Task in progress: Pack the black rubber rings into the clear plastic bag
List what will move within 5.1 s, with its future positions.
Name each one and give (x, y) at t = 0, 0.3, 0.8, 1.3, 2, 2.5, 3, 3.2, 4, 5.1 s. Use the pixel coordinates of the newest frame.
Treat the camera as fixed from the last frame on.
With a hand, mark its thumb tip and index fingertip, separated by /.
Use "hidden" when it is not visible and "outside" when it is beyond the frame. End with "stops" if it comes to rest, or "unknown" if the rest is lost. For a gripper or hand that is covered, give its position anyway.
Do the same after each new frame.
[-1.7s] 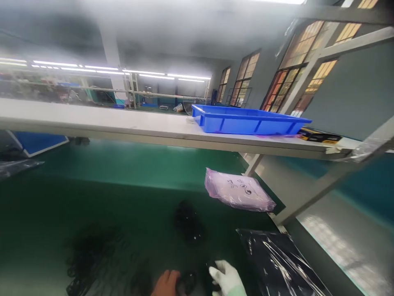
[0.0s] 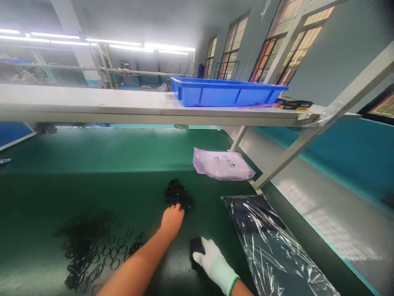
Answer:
stack of black rubber rings: (197, 251) (196, 254) (195, 254) (193, 254) (190, 255) (191, 253) (190, 251) (189, 254) (187, 254) (187, 256)
left hand: (179, 218)/(184, 219) (185, 251)/(184, 256) (184, 237)/(184, 246) (164, 235)/(169, 239) (176, 276)/(182, 239) (177, 241)/(180, 222) (166, 237)/(173, 235) (168, 256)/(174, 250) (180, 261)/(176, 260) (172, 280)/(177, 246)
right hand: (198, 256)/(196, 246) (198, 256)/(196, 247) (195, 261)/(196, 248) (195, 260)/(198, 243) (195, 260)/(197, 249) (189, 259)/(206, 238) (190, 260)/(205, 238) (188, 257)/(204, 237) (186, 255)/(206, 237) (184, 261)/(199, 240)

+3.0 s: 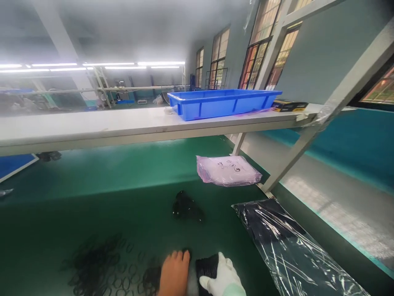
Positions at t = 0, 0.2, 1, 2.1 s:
left hand: (180, 259)/(187, 255) (185, 281)/(190, 272) (198, 286)/(194, 285) outside/(193, 267)

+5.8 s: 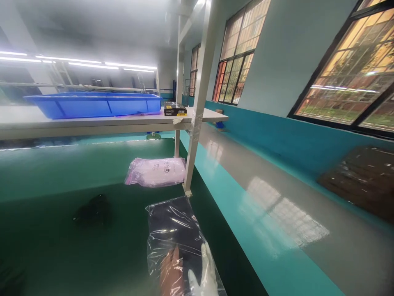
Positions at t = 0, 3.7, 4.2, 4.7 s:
clear plastic bag: (180, 251) (161, 238) stops

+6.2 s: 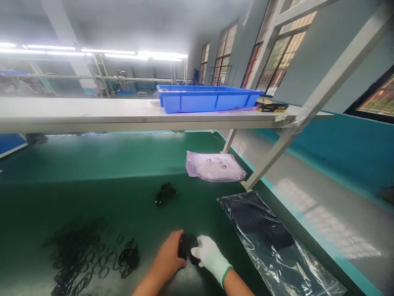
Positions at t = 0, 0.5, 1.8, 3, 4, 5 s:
stack of black rubber rings: (188, 247) (189, 251) (188, 249) (186, 252) (185, 250) (182, 253)
left hand: (180, 263)/(183, 232) (188, 269)/(184, 237) (158, 216)/(160, 209) (179, 277)/(181, 240) (162, 267)/(169, 233) (173, 276)/(174, 241)
right hand: (191, 249)/(192, 245) (190, 246)/(189, 244) (190, 250)/(189, 246) (189, 250)/(188, 244) (184, 253)/(188, 248) (181, 255)/(189, 242)

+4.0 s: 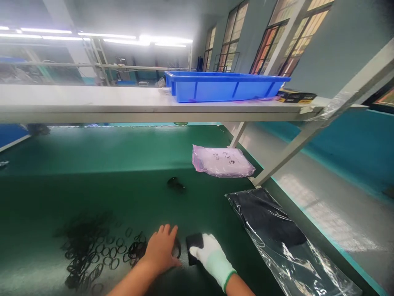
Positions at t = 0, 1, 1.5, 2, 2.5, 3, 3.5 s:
stack of black rubber rings: (195, 247) (192, 250) (192, 251) (193, 246) (188, 250) stops
left hand: (173, 263)/(178, 230) (184, 272)/(184, 238) (175, 224)/(175, 212) (170, 195)/(167, 193) (182, 264)/(180, 263) (177, 269)/(176, 275) (175, 273)/(180, 238)
right hand: (195, 251)/(198, 245) (191, 252)/(199, 239) (191, 256)/(205, 235) (192, 257)/(204, 236) (189, 254)/(202, 237) (184, 254)/(208, 235) (184, 255)/(205, 235)

